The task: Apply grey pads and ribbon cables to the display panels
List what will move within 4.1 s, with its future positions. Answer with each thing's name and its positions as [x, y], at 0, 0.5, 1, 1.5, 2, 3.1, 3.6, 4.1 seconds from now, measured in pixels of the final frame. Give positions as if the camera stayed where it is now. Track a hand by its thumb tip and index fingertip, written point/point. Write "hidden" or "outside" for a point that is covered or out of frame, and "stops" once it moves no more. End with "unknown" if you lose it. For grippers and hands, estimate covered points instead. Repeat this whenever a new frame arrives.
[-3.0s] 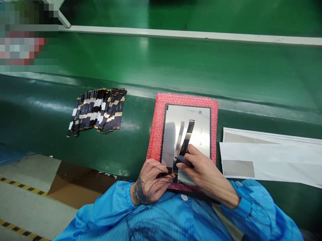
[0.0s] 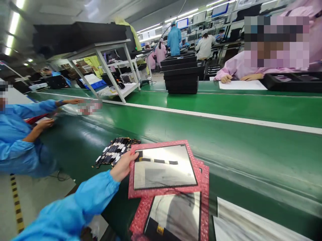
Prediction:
display panel on red bubble wrap: [164, 167] [157, 122] [127, 125] stops
white backing sheet: [247, 232] [247, 232] [247, 232] [247, 232] outside [269, 236] outside hidden
black ribbon cable: [158, 161] [155, 118] [128, 122] stops
left hand: [144, 152]/[143, 151] [143, 102]/[143, 103] [173, 133]/[175, 133] outside outside [210, 184]/[208, 186] [74, 214]/[65, 223] unknown

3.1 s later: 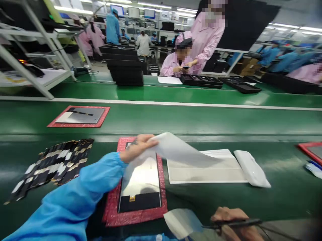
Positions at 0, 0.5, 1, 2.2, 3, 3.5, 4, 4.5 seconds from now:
black tweezers: [234, 224] [206, 205] [182, 189] [180, 202] stops
white backing sheet: [181, 149] outside hidden hidden hidden hidden hidden hidden
grey adhesive pad: [183, 222] [167, 204] [152, 188] [148, 199] stops
left hand: [159, 144]/[159, 148] outside unknown

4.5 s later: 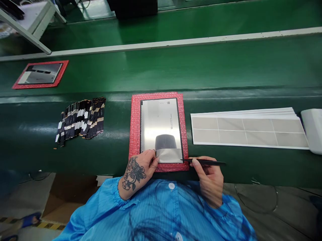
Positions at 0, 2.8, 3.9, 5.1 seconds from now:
black tweezers: [205, 162] [206, 171] [172, 154] [163, 147]
black ribbon cable: hidden [89, 124] [158, 137] [161, 131]
left hand: [156, 157]/[152, 164] [90, 128]/[86, 132] [161, 154]/[156, 158] [148, 160]/[153, 157]
right hand: [192, 159]/[196, 158] [197, 166]/[193, 158] [153, 163]/[161, 163] [156, 148]/[160, 155]

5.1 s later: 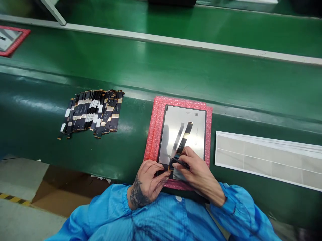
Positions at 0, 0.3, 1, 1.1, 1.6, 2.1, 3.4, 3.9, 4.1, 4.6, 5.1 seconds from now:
display panel on red bubble wrap: [182, 142] [182, 142] [182, 142] [182, 142] [181, 146] [174, 148] [170, 41] stops
black tweezers: [182, 163] [181, 163] [181, 164] [180, 164] [212, 170] [204, 180] [253, 177] [282, 162] [280, 161] [278, 159] [293, 208]
grey adhesive pad: [188, 173] [188, 173] [188, 173] [188, 173] [188, 173] [169, 174] [138, 45] stops
grey adhesive pad: hidden hidden hidden hidden hidden hidden [221, 144] [221, 144] [221, 144] [223, 145] [206, 166]
black ribbon cable: [183, 143] [182, 143] [184, 143] [183, 143] [177, 145] [170, 136] [166, 35] stops
left hand: [166, 175]/[170, 172] [164, 176]/[171, 172] [166, 177]/[172, 171] [167, 177]/[172, 170] [150, 159]/[151, 153] [130, 130]/[141, 134] [206, 99]/[209, 97] [229, 163]/[247, 146] [229, 165]/[248, 146] [230, 166]/[247, 146] [231, 149]/[246, 148]
right hand: [175, 162]/[179, 171] [174, 162]/[177, 170] [175, 163]/[177, 171] [175, 162]/[176, 168] [204, 167]/[204, 167] [190, 176]/[185, 178] [248, 170]/[228, 167] [276, 156]/[268, 155] [271, 154]/[266, 156] [272, 154]/[265, 155] [261, 197]/[265, 195]

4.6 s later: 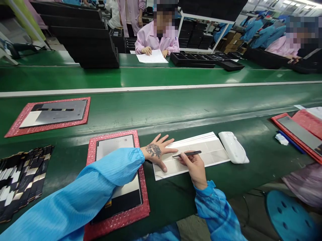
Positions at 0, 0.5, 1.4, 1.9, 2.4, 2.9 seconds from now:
black tweezers: [188, 154] [187, 191] [166, 204] [165, 189] [161, 191] [161, 192]
grey adhesive pad: [169, 156] [155, 183] [141, 196] [138, 191] [133, 193] [132, 194]
left hand: [169, 174]/[177, 151] [168, 158]/[178, 152] [117, 208]/[115, 211] [115, 204]/[112, 207] [112, 204]/[113, 185] [113, 204]/[115, 186]
right hand: [181, 152]/[183, 153] [173, 193]/[174, 190] [154, 210]/[161, 200] [154, 190]/[158, 188] [150, 192]/[154, 191] [150, 193]/[154, 190]

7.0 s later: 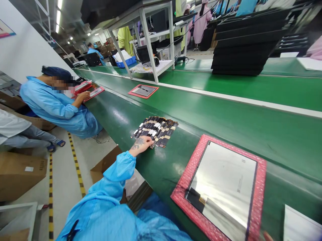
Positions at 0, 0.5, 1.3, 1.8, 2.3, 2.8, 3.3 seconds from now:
display panel on red bubble wrap: [221, 189] [221, 189] [221, 189] [221, 189] [221, 189] [221, 189] [212, 185]
black tweezers: hidden hidden [221, 193] [214, 196] [212, 196] [240, 199] [263, 233]
black ribbon cable: [157, 137] [220, 179] [228, 184] [218, 183] [218, 184] [213, 180] [212, 181]
left hand: [153, 141]/[150, 145] [202, 190]/[188, 188] [194, 203]/[203, 201] [193, 203]/[200, 203] [194, 206]/[202, 204] [192, 200]/[199, 194] [189, 179]/[182, 182]

